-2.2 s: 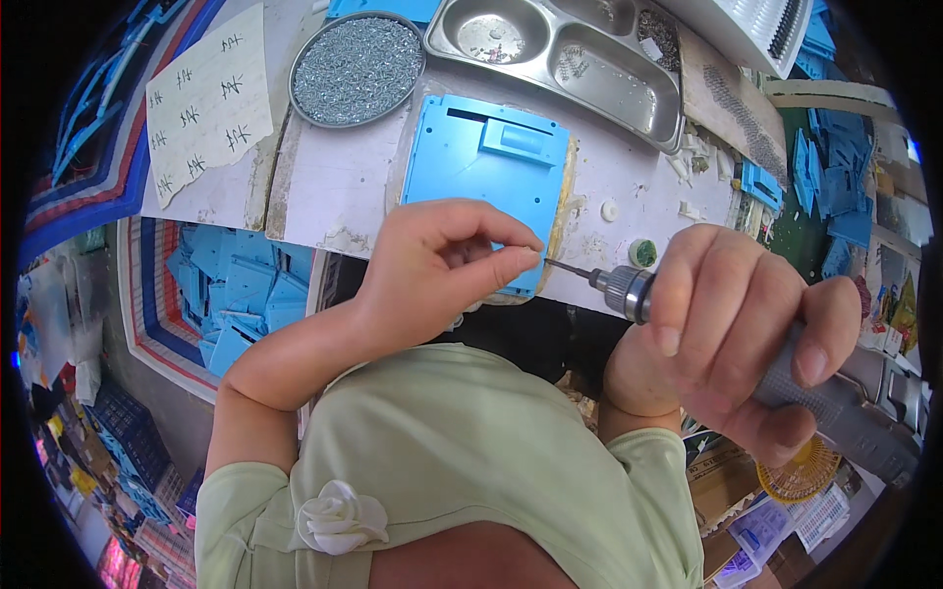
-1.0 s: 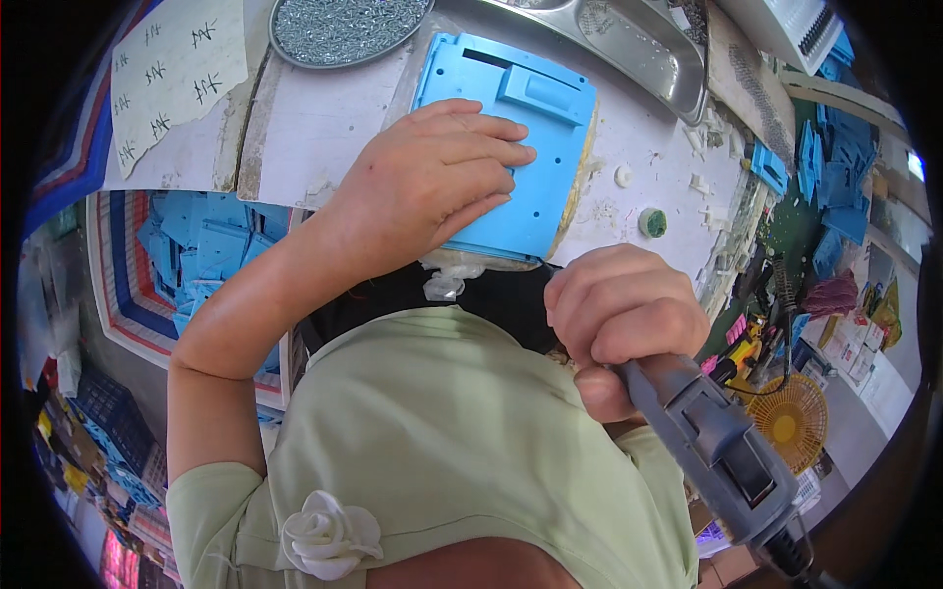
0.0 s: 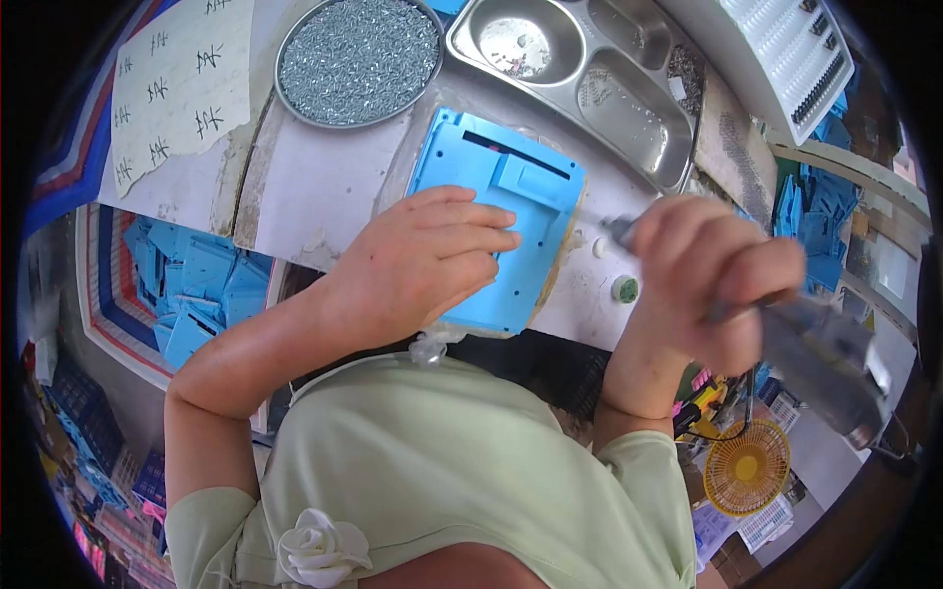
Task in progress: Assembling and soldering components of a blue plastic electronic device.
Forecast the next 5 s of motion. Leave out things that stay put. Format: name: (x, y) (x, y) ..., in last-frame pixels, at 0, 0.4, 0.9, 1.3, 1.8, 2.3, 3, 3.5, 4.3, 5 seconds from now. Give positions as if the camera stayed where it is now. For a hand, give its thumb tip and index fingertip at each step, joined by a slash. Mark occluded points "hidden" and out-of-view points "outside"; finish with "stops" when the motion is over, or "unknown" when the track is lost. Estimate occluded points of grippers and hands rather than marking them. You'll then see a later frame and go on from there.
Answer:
gray electric screwdriver: (774, 327) (767, 206) (757, 357) (768, 269) (723, 104) (707, 156) (726, 249) (598, 371) (680, 423) (666, 445)
left hand: (479, 274)/(484, 264) (480, 277)/(486, 267) (453, 236)/(468, 227) (440, 177)/(442, 149) (351, 52)/(337, 60) (383, 144)/(374, 135) (413, 197)/(408, 182) (364, 62)/(353, 62) (403, 263)/(401, 253) (400, 293)/(379, 291)
right hand: (696, 313)/(704, 280) (652, 162)/(665, 139) (736, 486)/(759, 380) (786, 321)/(747, 168) (519, 33)/(526, 14) (500, 118)/(518, 114) (625, 296)/(493, 148) (382, 394)/(419, 301) (521, 548)/(467, 428) (510, 578)/(467, 468)

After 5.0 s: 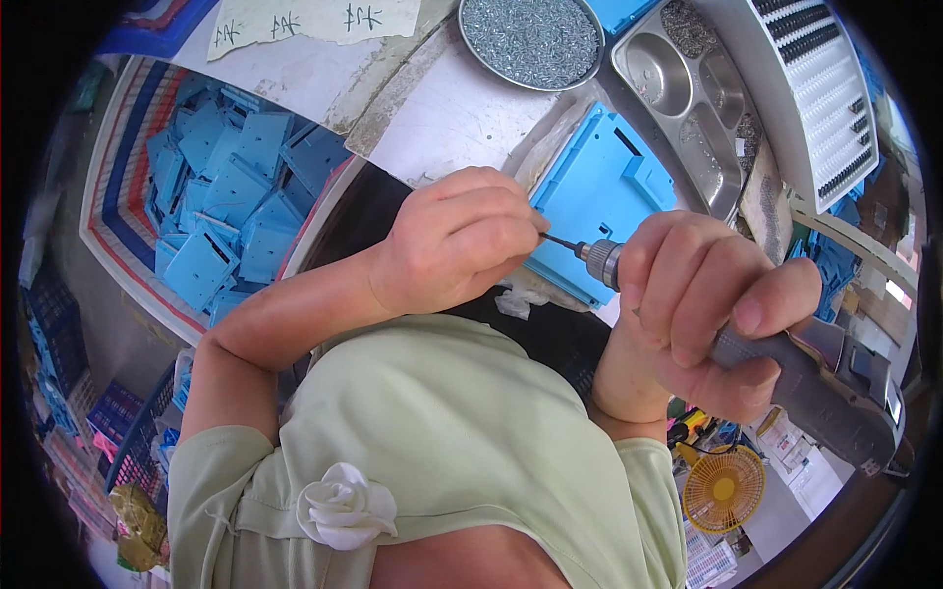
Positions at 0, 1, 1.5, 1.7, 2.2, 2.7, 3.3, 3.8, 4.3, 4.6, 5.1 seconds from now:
gray electric screwdriver: (774, 361) (748, 351) (721, 369) (730, 369) (801, 330) (786, 259) (787, 304) (808, 162) stops
closed blue plastic device: (592, 203) (592, 203) (592, 203) (580, 211) (204, 182) hidden hidden hidden hidden hidden hidden
open blue housing with circuit board: hidden hidden hidden hidden hidden hidden hidden (651, 71) (592, 212) (587, 189) (587, 207)
left hand: (523, 245)/(539, 231) (586, 238)/(618, 228) (581, 236)/(612, 226) (604, 186)/(639, 164) (188, 217)/(183, 222) outside unknown
right hand: (759, 410)/(749, 318) (763, 322)/(762, 288) (745, 344)/(740, 316) (755, 354)/(748, 319) (821, 360)/(823, 325) (816, 262)/(821, 221) (826, 285)/(840, 271) (699, 148)/(646, 91) (656, 227)/(646, 241) (632, 211)/(644, 230) (633, 281)/(646, 257)

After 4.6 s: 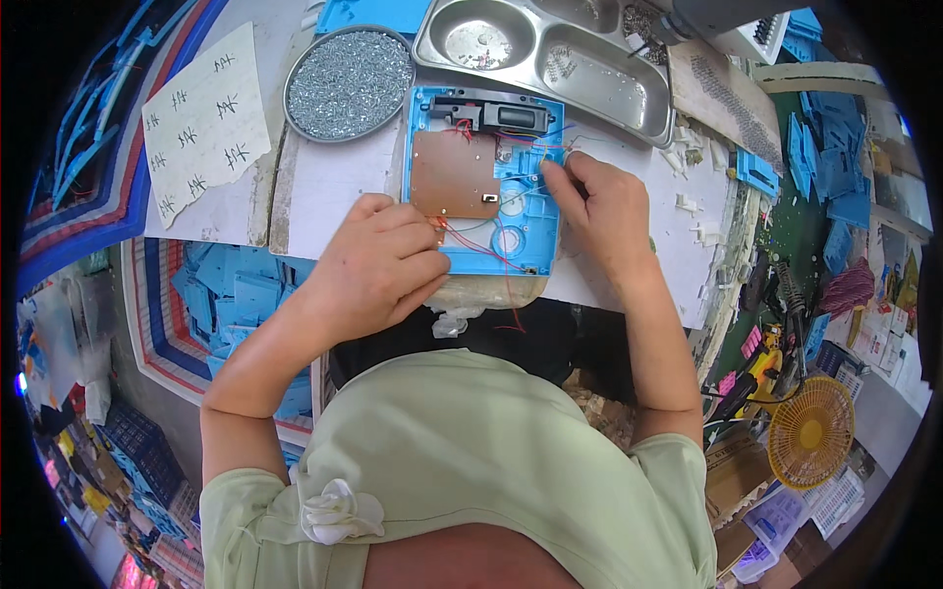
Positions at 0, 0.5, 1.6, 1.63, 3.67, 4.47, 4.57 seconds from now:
open blue housing with circuit board: (483, 183) (479, 202) (490, 191) stops
left hand: (430, 283)/(437, 270) (486, 306)/(526, 229) (478, 321)/(490, 312) (477, 325)/(489, 318) (424, 287)/(430, 274) (421, 280)/(429, 264) (420, 280)/(428, 265)
right hand: (543, 178)/(570, 190) (568, 251)/(580, 218) (526, 342)/(530, 290) (521, 324)/(525, 272) unknown

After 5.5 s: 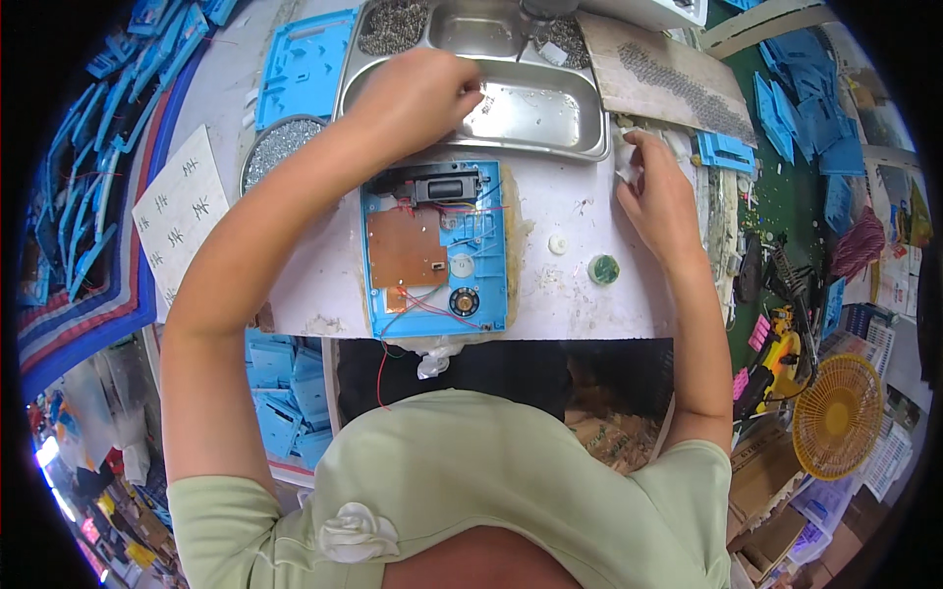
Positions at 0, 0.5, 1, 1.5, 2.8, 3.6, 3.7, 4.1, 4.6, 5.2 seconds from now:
white plastic lever: hidden (636, 200) (574, 155) (577, 155) (550, 280) (571, 342) (577, 339) (574, 339) (499, 270) (474, 263)
small metal spring: hidden hidden (536, 99) (542, 83) (505, 282) (557, 345) (560, 341) (544, 330) (467, 263) (457, 262)
left hand: (474, 101)/(460, 92) (533, 100)/(532, 85) (532, 107)/(518, 101) (535, 86)/(531, 91) (487, 273)/(502, 258) (485, 238)/(475, 230) (488, 237)/(477, 232) (490, 259)/(482, 248) (443, 243)/(436, 242) (452, 245)/(438, 243)
right hand: (631, 176)/(630, 146) (627, 147)/(611, 145) (537, 94)/(540, 122) (550, 84)/(552, 97) (480, 260)/(502, 229) (588, 368)/(570, 323) (591, 369)/(574, 322) (578, 372)/(573, 317) (524, 284)/(519, 264) (498, 278)/(491, 256)

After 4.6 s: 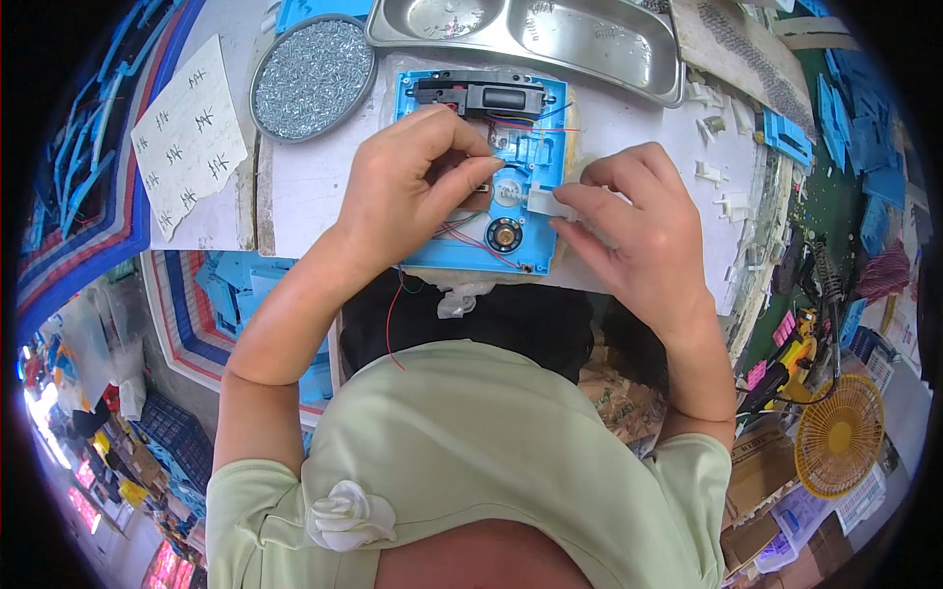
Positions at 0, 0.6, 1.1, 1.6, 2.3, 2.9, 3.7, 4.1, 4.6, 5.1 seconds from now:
white plastic lever: (551, 203) (519, 192) (516, 193) (529, 197) stops
small metal spring: (511, 191) (499, 189) (488, 187) (495, 194) hidden hidden hidden hidden hidden hidden
small metal motor: hidden hidden hidden hidden (697, 183) (748, 197) (667, 223) (676, 226) (578, 224) (572, 242)
left hand: (484, 166)/(476, 163) (495, 168)/(479, 165) (481, 164)/(469, 161) (481, 167)/(474, 157) (683, 179)/(647, 190) (688, 22)/(676, 9) (724, 96)/(724, 88) (550, 255)/(564, 241) (544, 256)/(547, 209) (526, 252)/(533, 238)
right hand: (573, 225)/(573, 201) (542, 214)/(539, 187) (533, 219)/(532, 194) (665, 178)/(662, 140) (685, 205)/(699, 153) (740, 217)/(750, 171) (667, 243)/(663, 207) (669, 248)/(665, 208) (572, 255)/(570, 192) (563, 261)/(577, 197)

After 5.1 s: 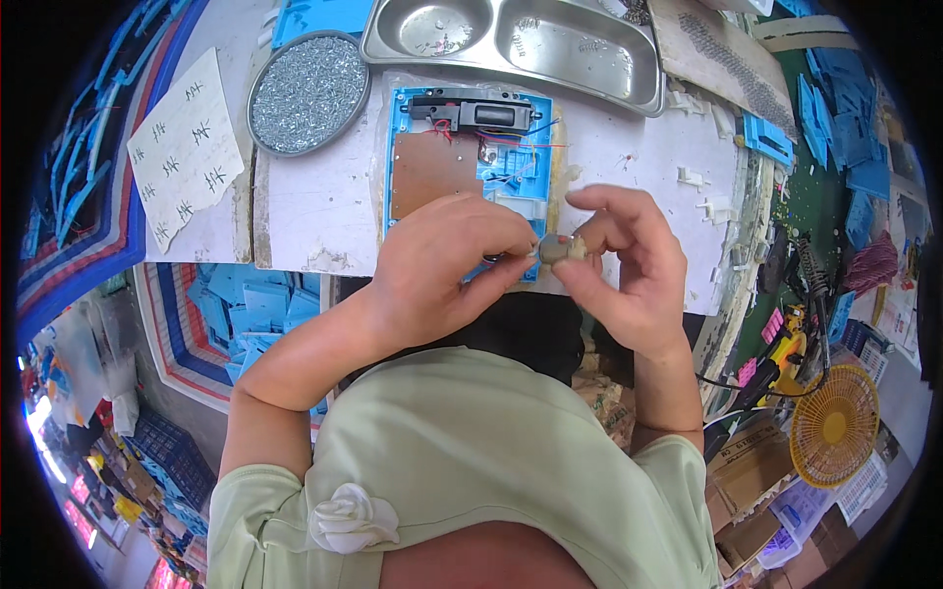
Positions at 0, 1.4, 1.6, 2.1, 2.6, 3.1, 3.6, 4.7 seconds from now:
small metal motor: (560, 249) (572, 165) (533, 164) stops
small white worm gear: hidden (547, 171) (507, 172) hidden hidden hidden hidden hidden
left hand: (516, 260)/(523, 245) (471, 215)/(484, 197) (469, 219)/(482, 200) (444, 152)/(455, 139) (430, 161)/(448, 135) (466, 162)/(480, 140) (402, 132)/(394, 116) (513, 164)/(527, 147)
right hand: (552, 267)/(564, 206) (582, 181)/(590, 151) (542, 178)/(545, 151) (550, 174)/(552, 149) (478, 147)/(473, 134) (507, 163)/(513, 151) (513, 157)/(519, 147) (589, 182)/(599, 166)

